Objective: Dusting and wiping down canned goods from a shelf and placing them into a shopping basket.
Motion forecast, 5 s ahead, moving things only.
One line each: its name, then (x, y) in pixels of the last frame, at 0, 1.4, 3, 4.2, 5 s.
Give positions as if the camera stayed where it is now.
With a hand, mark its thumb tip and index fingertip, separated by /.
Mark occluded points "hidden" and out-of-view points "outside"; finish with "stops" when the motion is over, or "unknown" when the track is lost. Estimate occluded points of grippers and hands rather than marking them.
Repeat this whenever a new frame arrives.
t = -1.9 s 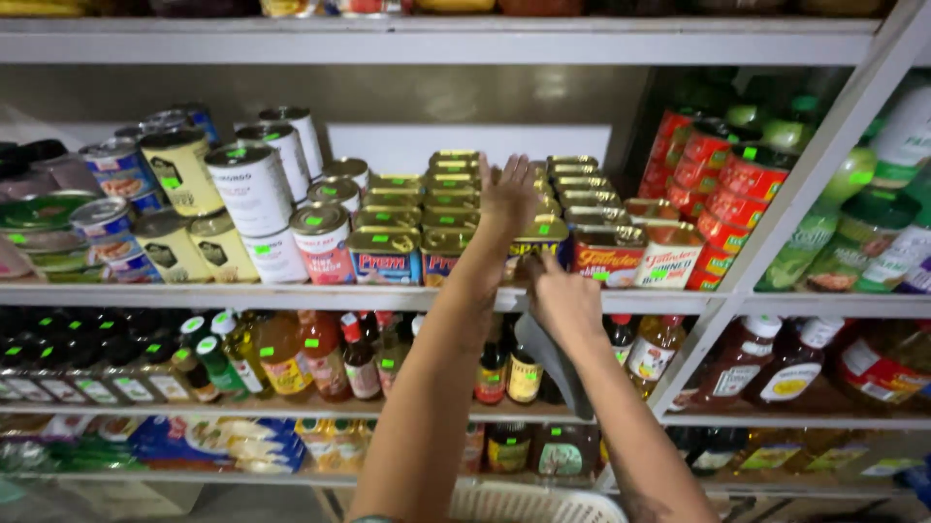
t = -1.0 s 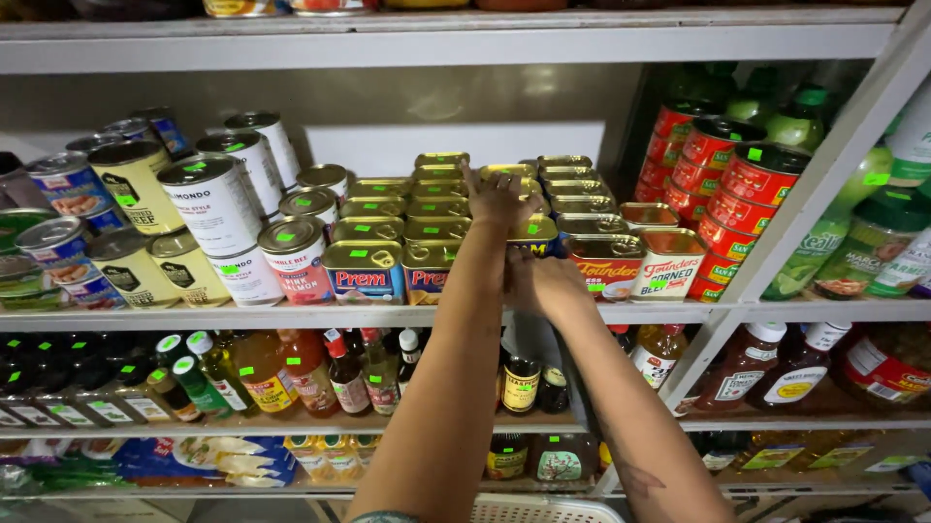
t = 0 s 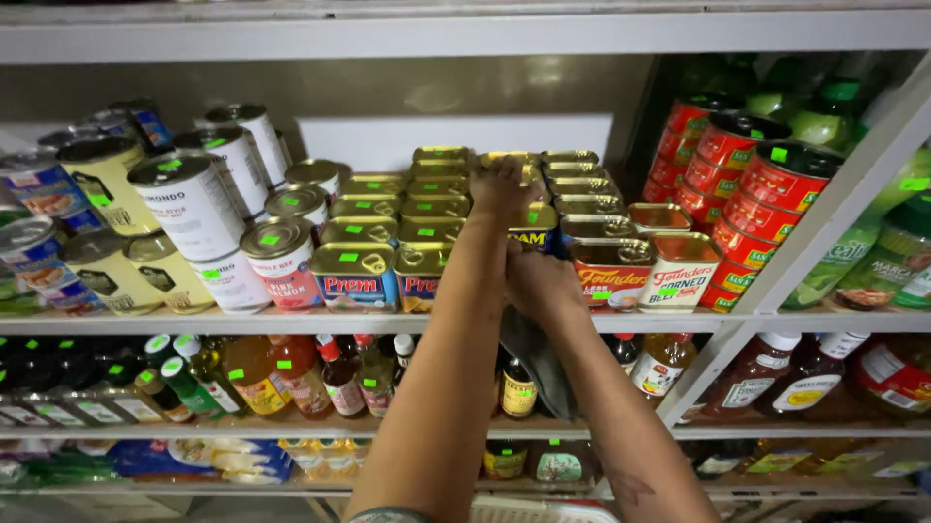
gray cleaning cloth: (535, 360) outside (570, 407) (523, 478) (555, 470)
blue SPAM can with gold lid: hidden outside (469, 488) (503, 477) (500, 462)
blue SPAM can with gold lid: (531, 232) hidden hidden (539, 259) (539, 259)
left hand: (537, 185)/(518, 165) outside (461, 497)/(436, 457) (485, 440)/(502, 423) (451, 427)/(500, 431)
right hand: (516, 276)/(520, 274) outside (587, 432)/(586, 409) (526, 483)/(522, 445) (578, 477)/(577, 437)

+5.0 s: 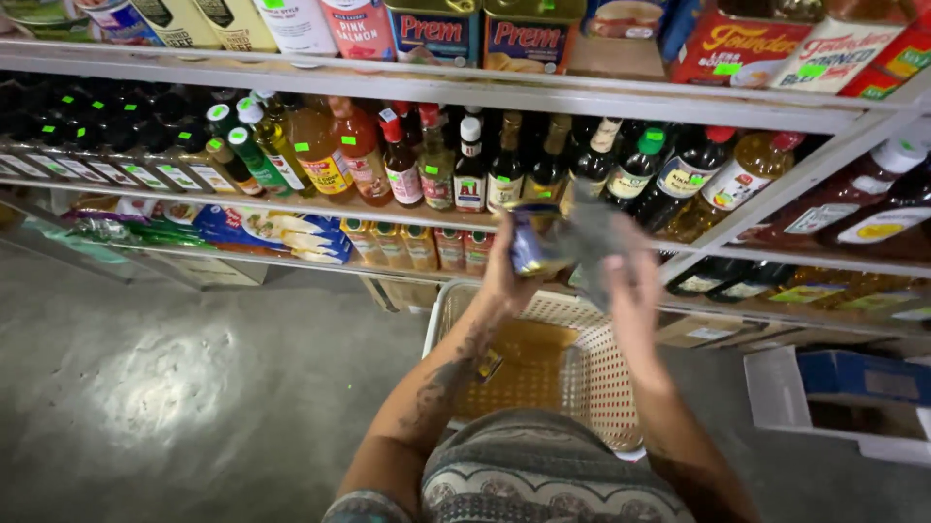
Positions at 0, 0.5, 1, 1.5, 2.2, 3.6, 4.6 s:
gray cleaning cloth: (588, 247) (582, 220) (565, 242) (603, 256) (603, 226) (652, 223) (727, 129)
blue SPAM can with gold lid: (535, 240) (539, 263) (545, 252) (553, 240) (555, 248) (573, 212) (630, 7)
left hand: (494, 201)/(538, 215) (559, 296)/(551, 223) (560, 244)/(561, 221) (557, 258)/(507, 194) (567, 276)/(542, 231) (586, 245)/(563, 184) (627, 41)/outside
right hand: (610, 251)/(615, 221) (536, 270)/(534, 233) (547, 251)/(543, 225) (582, 247)/(602, 226) (598, 222)/(616, 191) (640, 209)/(656, 163) (637, 76)/(659, 58)

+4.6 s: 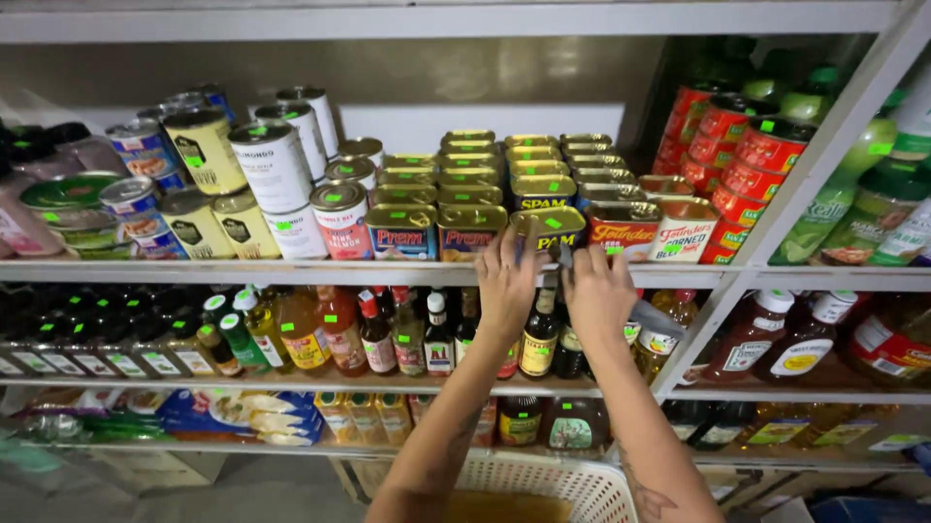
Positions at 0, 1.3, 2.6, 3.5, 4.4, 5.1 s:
gray cleaning cloth: (640, 311) (563, 304) (623, 298) (621, 317) (548, 293) (554, 301)
blue SPAM can with gold lid: (548, 235) (554, 233) (551, 216) (549, 222) (545, 232) hidden
left hand: (550, 256)/(538, 228) (545, 284)/(538, 238) (543, 163)/(531, 145) (540, 172)/(529, 158) (529, 238)/(514, 218) (547, 269)/(553, 240)
right hand: (565, 275)/(577, 264) (550, 272)/(568, 248) (538, 266)/(540, 260) (533, 269)/(530, 252) (548, 273)/(558, 232) (566, 290)/(573, 255)

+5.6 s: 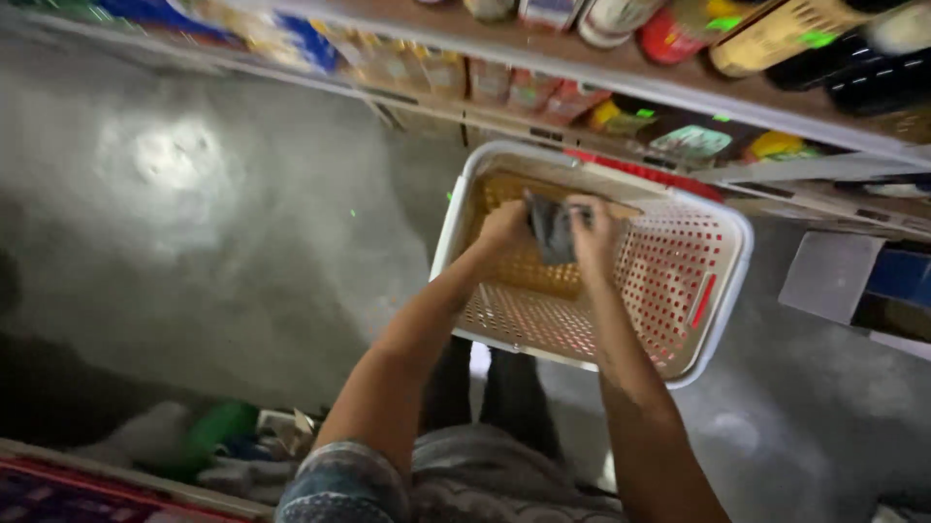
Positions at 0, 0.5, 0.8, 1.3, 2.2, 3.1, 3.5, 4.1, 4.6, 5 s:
gray cleaning cloth: (551, 228) (549, 227) (558, 228) (667, 210) (649, 124) (741, 174) (809, 175) (853, 80) (738, 196) outside
blue SPAM can with gold lid: (532, 223) (529, 211) (534, 213) (569, 203) (581, 148) (668, 124) (716, 159) (744, 164) (859, 139) outside
left hand: (540, 235)/(535, 220) (511, 219)/(512, 221) (538, 229)/(519, 231) (567, 249)/(542, 189) (570, 113)/(521, 80) (653, 119)/(655, 71) (751, 168)/(717, 49) (842, 182)/outside (910, 57)/(897, 31) outside
right hand: (572, 211)/(573, 201) (547, 232)/(548, 212) (561, 227)/(562, 221) (667, 207)/(671, 195) (661, 110)/(669, 87) (688, 197)/(777, 144) (811, 170)/(843, 148) (820, 123)/outside (762, 179)/(817, 114) outside

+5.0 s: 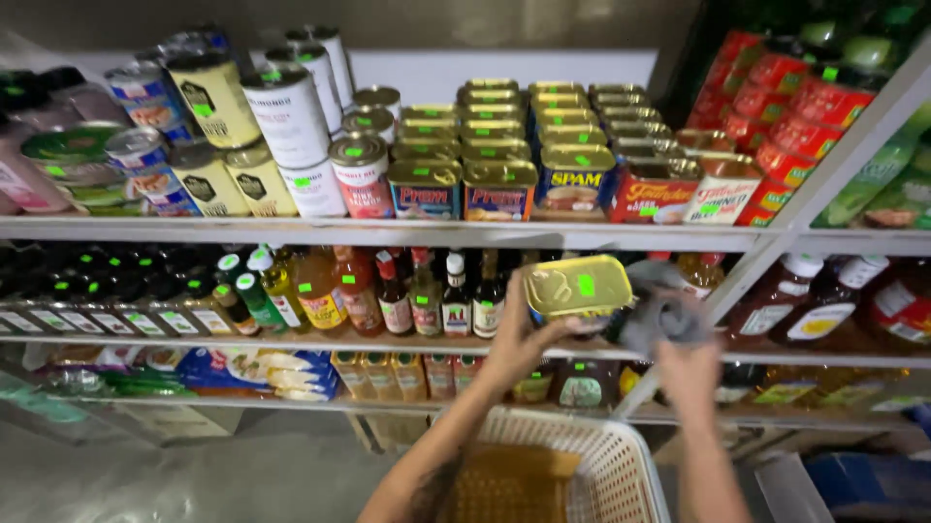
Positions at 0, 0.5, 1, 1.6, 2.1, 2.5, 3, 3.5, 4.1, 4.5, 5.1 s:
gray cleaning cloth: (662, 312) (625, 232) (608, 226) (600, 243) (621, 232) (592, 232) (611, 242) (608, 239) (578, 243) (578, 236) (594, 237)
blue SPAM can with gold lid: (577, 293) (602, 198) (589, 191) (587, 190) (599, 190) (598, 188) (595, 191) (595, 186) (595, 187) (596, 185) (579, 195)
left hand: (585, 328)/(550, 268) (587, 210)/(564, 160) (577, 206)/(569, 174) (588, 214)/(568, 180) (611, 129)/(587, 96) (589, 145)/(569, 125) (584, 146)/(565, 127) (584, 143)/(565, 124) (582, 144)/(563, 124) (586, 144)/(567, 125) (572, 146)/(551, 127)
right hand: (646, 336)/(654, 310) (613, 211)/(635, 173) (619, 240)/(631, 189) (610, 252)/(610, 219) (578, 256)/(581, 205) (570, 262)/(582, 203) (564, 266)/(576, 208) (565, 262)/(574, 211) (561, 260)/(574, 206) (563, 261)/(576, 204) (590, 250)/(597, 191)

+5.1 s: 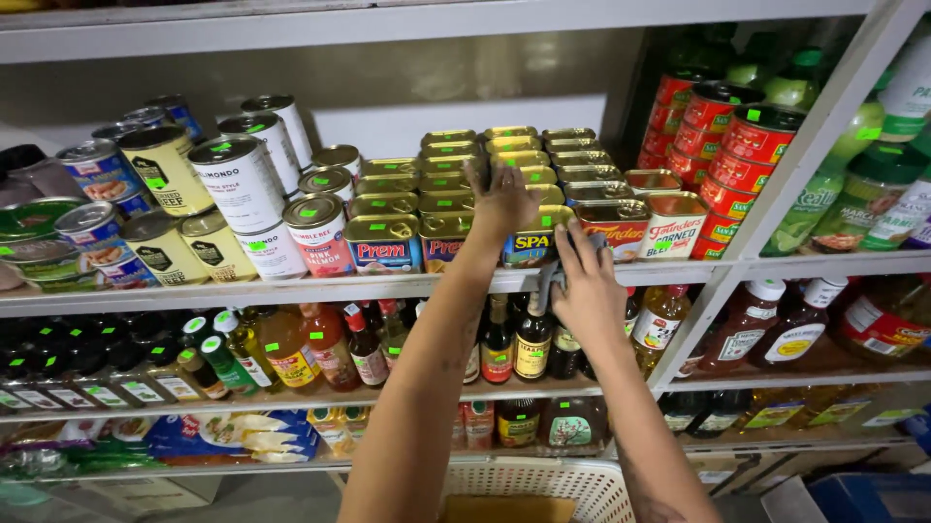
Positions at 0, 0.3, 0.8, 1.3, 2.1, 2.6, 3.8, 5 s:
gray cleaning cloth: (560, 273) (556, 281) (554, 288) (585, 277) (563, 289) (566, 294) (490, 277) outside
Prem can with gold lid: (447, 243) (447, 243) (447, 243) (447, 243) (447, 243) (447, 243) (467, 249) outside
left hand: (535, 186)/(514, 167) (509, 175)/(498, 158) (512, 197)/(502, 199) (559, 260)/(551, 205) (558, 278)/(543, 257) (551, 282)/(539, 256) (464, 258)/(471, 252) outside
right hand: (558, 285)/(559, 229) (564, 288)/(567, 231) (558, 295)/(566, 237) (593, 273)/(600, 215) (567, 300)/(557, 256) (565, 299)/(555, 259) (509, 275)/(505, 254) outside

